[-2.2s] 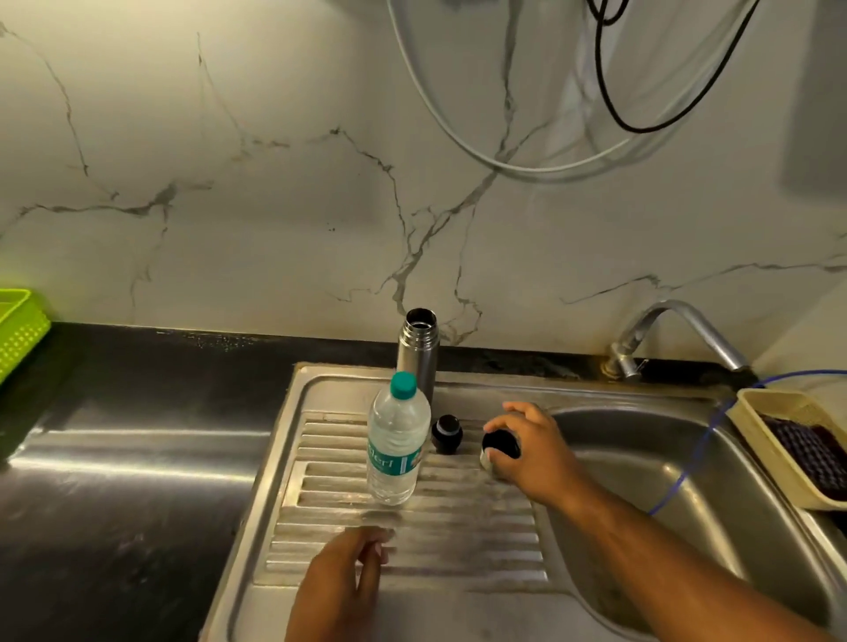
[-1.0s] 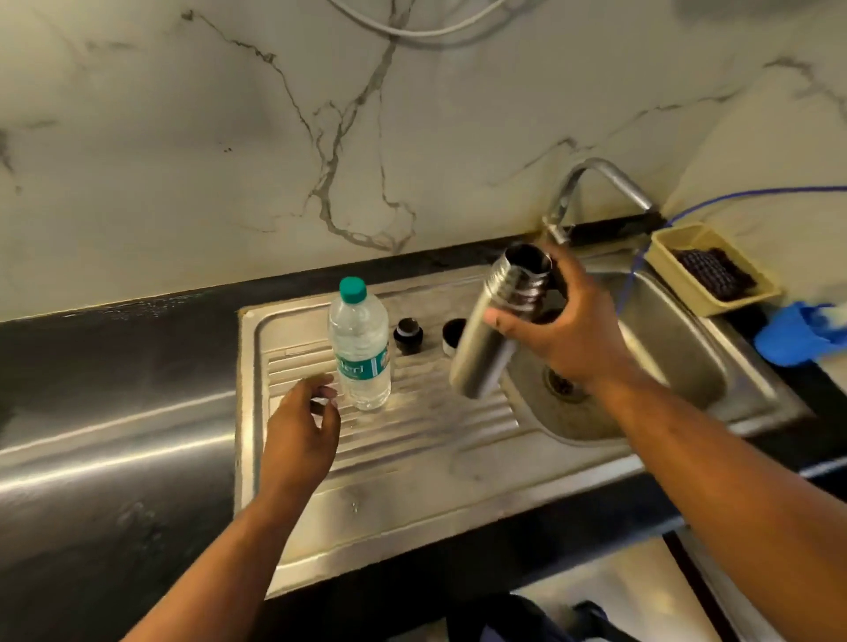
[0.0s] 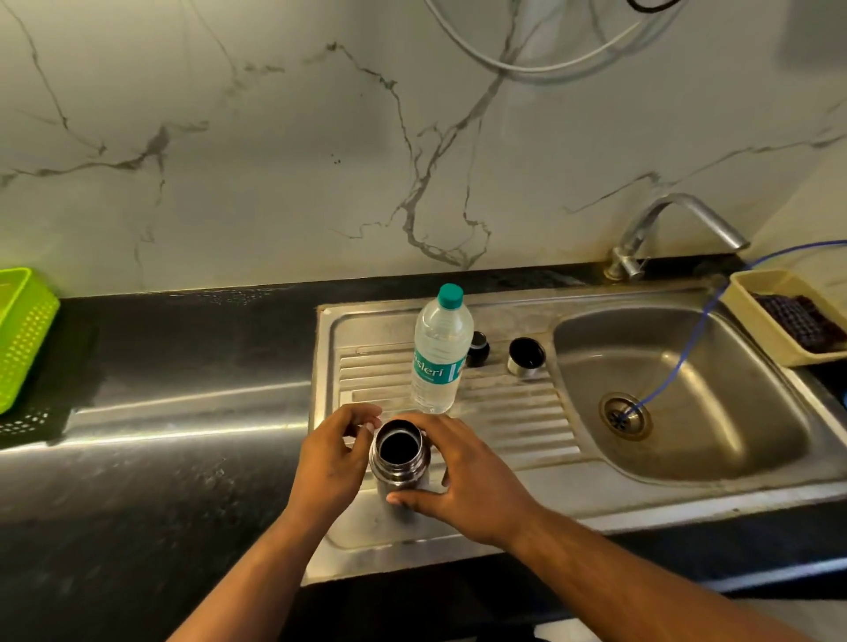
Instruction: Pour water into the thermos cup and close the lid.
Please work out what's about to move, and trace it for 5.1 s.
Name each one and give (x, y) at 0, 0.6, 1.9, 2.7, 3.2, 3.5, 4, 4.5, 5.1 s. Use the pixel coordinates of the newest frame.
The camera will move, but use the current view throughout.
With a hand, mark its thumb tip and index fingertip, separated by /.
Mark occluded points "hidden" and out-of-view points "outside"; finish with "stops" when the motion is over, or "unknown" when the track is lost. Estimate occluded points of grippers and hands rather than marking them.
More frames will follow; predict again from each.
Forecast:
clear plastic water bottle with teal label: (441, 353) (441, 353) (441, 348) (436, 348) (439, 351) (437, 353) (464, 361) (493, 371) (496, 367)
teal bottle cap: (450, 295) (450, 295) (452, 278) (277, 402) stops
left hand: (368, 427)/(379, 414) (379, 340)/(385, 320) (465, 288)/(464, 270) (292, 411)/(283, 395) (365, 499)/(351, 391) (427, 511)/(410, 406) (431, 488)/(414, 416) stops
right hand: (387, 500)/(394, 415) (425, 451)/(435, 370) (417, 357)/(437, 301) (414, 358)/(443, 291) (410, 378)/(438, 322) (409, 371)/(432, 325) (454, 400)/(448, 323) (471, 412)/(451, 344) (474, 402)/(450, 333)

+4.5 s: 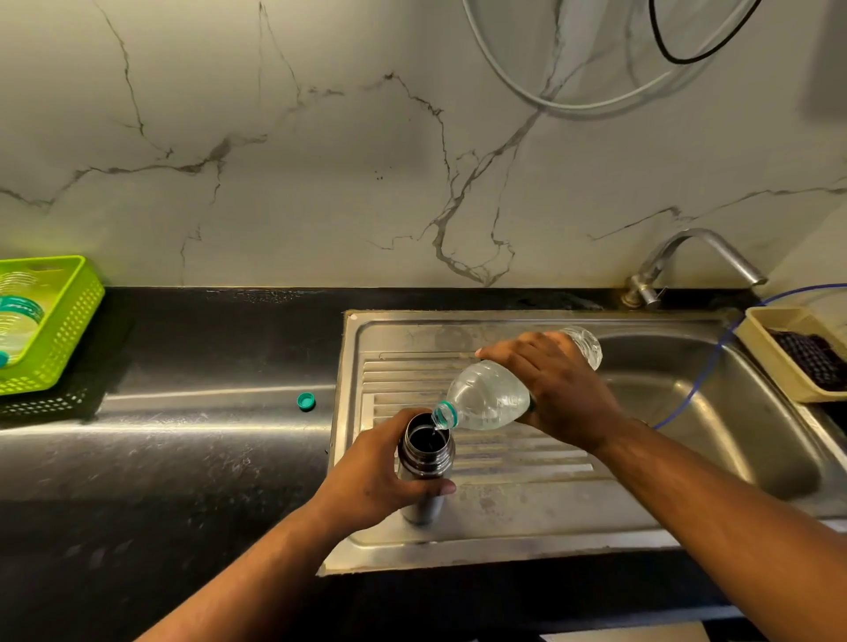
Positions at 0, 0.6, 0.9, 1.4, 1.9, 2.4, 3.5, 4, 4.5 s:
clear plastic water bottle with teal label: (519, 381) (522, 377) (521, 377) (526, 375) (528, 371) (529, 366) (535, 361) (536, 358) (540, 349)
right hand: (495, 419)/(482, 352) (498, 410)/(482, 342) (498, 409)/(484, 343) (501, 410)/(486, 343) (503, 405)/(488, 339) (507, 399)/(491, 333) (513, 394)/(495, 331) (513, 390)/(495, 326) (522, 382)/(499, 320)

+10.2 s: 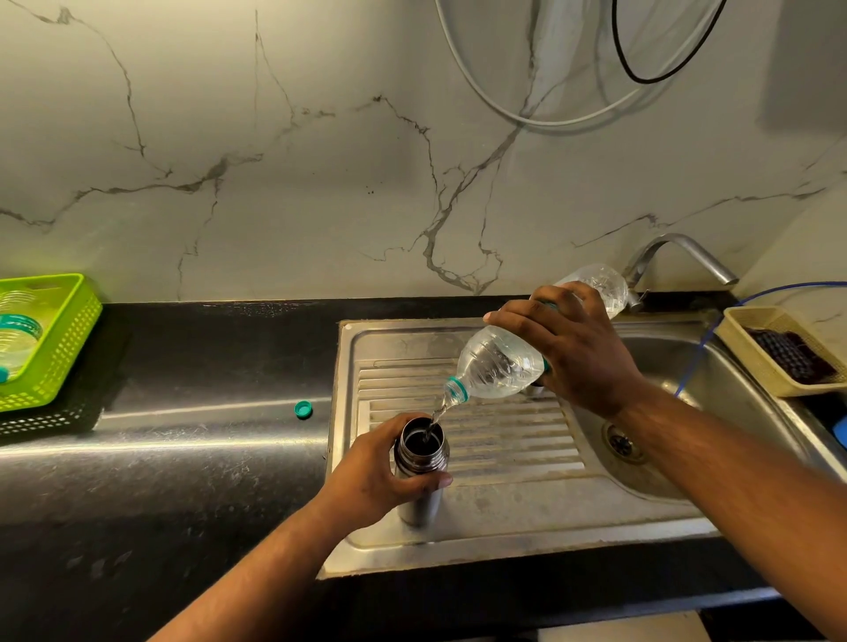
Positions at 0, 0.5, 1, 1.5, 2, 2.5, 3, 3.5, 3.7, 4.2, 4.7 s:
clear plastic water bottle with teal label: (536, 336) (538, 337) (538, 337) (523, 353) (487, 367) (451, 361) (449, 366) (447, 367) stops
teal bottle cap: (303, 410) (303, 410) (303, 410) (303, 410) (303, 410) (303, 410) (316, 396) (329, 383) (409, 303) (457, 306) (447, 304)
left hand: (451, 480)/(436, 422) (450, 481)/(437, 422) (448, 482)/(436, 424) (448, 484)/(436, 423) (452, 487)/(437, 415) (395, 405)/(409, 394) (334, 405)/(339, 377) (336, 388)/(341, 374) (417, 313)/(414, 301) (454, 316)/(466, 295) (453, 310)/(463, 299)
right hand: (519, 371)/(495, 307) (517, 369)/(496, 307) (521, 371)/(496, 307) (498, 390)/(491, 316) (457, 376)/(483, 328) (425, 368)/(458, 331) (425, 378)/(453, 338) (423, 375)/(453, 341) (424, 375)/(452, 339) (423, 374)/(450, 335) (421, 372)/(444, 330)

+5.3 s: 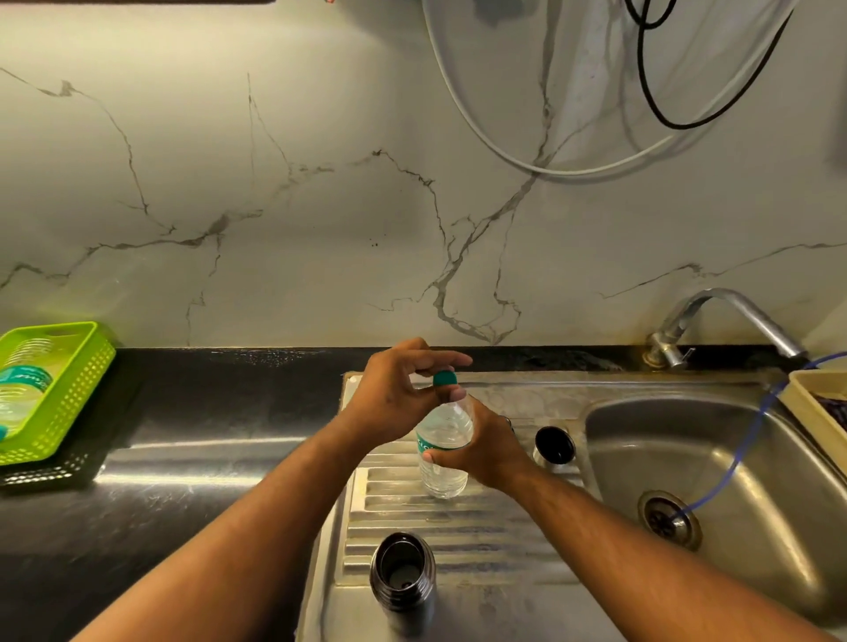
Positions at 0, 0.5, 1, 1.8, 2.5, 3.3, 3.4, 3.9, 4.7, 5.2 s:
stainless steel thermos body: (404, 582) (404, 582) (404, 582) (404, 582) (404, 582) (401, 587) (401, 589) (399, 594) (393, 602) (394, 599)
clear plastic water bottle with teal label: (445, 439) (401, 427) (254, 427) (243, 431) stops
teal bottle cap: (445, 379) (391, 382) (221, 365) (201, 374) stops
black thermos stopper: (500, 431) (500, 431) (500, 431) (500, 431) (482, 432) (396, 552) (396, 555) (396, 560) (390, 559) (387, 562)
left hand: (462, 388)/(468, 359) (410, 432)/(411, 371) (257, 416)/(237, 364) (296, 413)/(279, 375) (369, 605)/(385, 511) (413, 619)/(416, 528) (412, 619)/(416, 527) (411, 623)/(417, 526) (412, 622)/(416, 523) (413, 622)/(416, 533)
right hand: (424, 452)/(443, 398) (383, 448)/(386, 395) (382, 439)/(375, 412) (484, 454)/(479, 431) (483, 443)/(467, 415) (399, 595)/(379, 506) (400, 598)/(380, 512) (391, 600)/(384, 512) (364, 587)/(389, 525) (355, 584)/(396, 538)

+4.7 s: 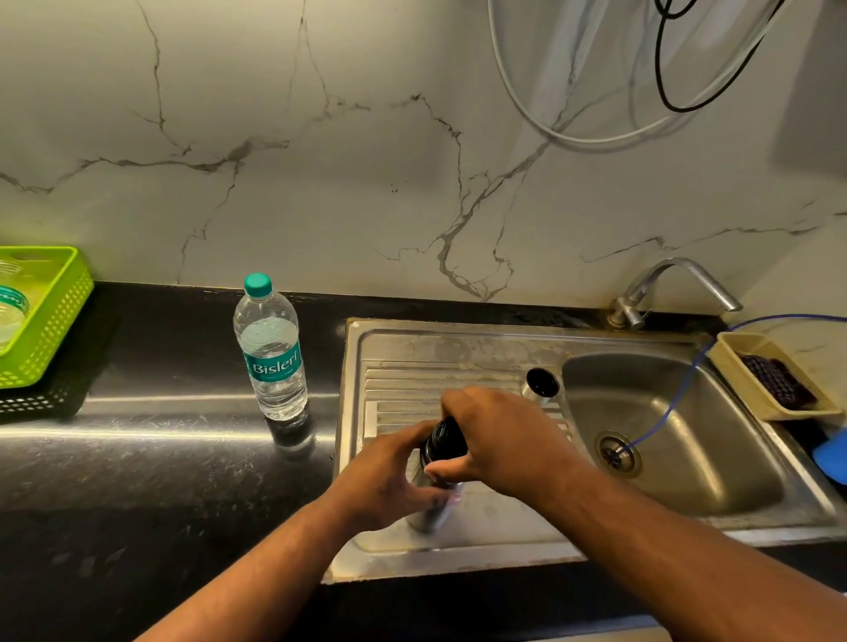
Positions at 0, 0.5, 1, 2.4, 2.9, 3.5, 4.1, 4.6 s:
left hand: (460, 495)/(455, 424) (459, 496)/(456, 431) (461, 492)/(457, 434) (460, 481)/(455, 422) (457, 494)/(459, 441) (461, 495)/(459, 459) (477, 491)/(461, 442) (481, 490)/(459, 438)
right hand: (427, 462)/(444, 417) (421, 459)/(448, 428) (458, 466)/(413, 430) (446, 454)/(422, 417) (434, 477)/(413, 435) (427, 463)/(431, 436) (458, 404)/(445, 413) (518, 401)/(519, 365)

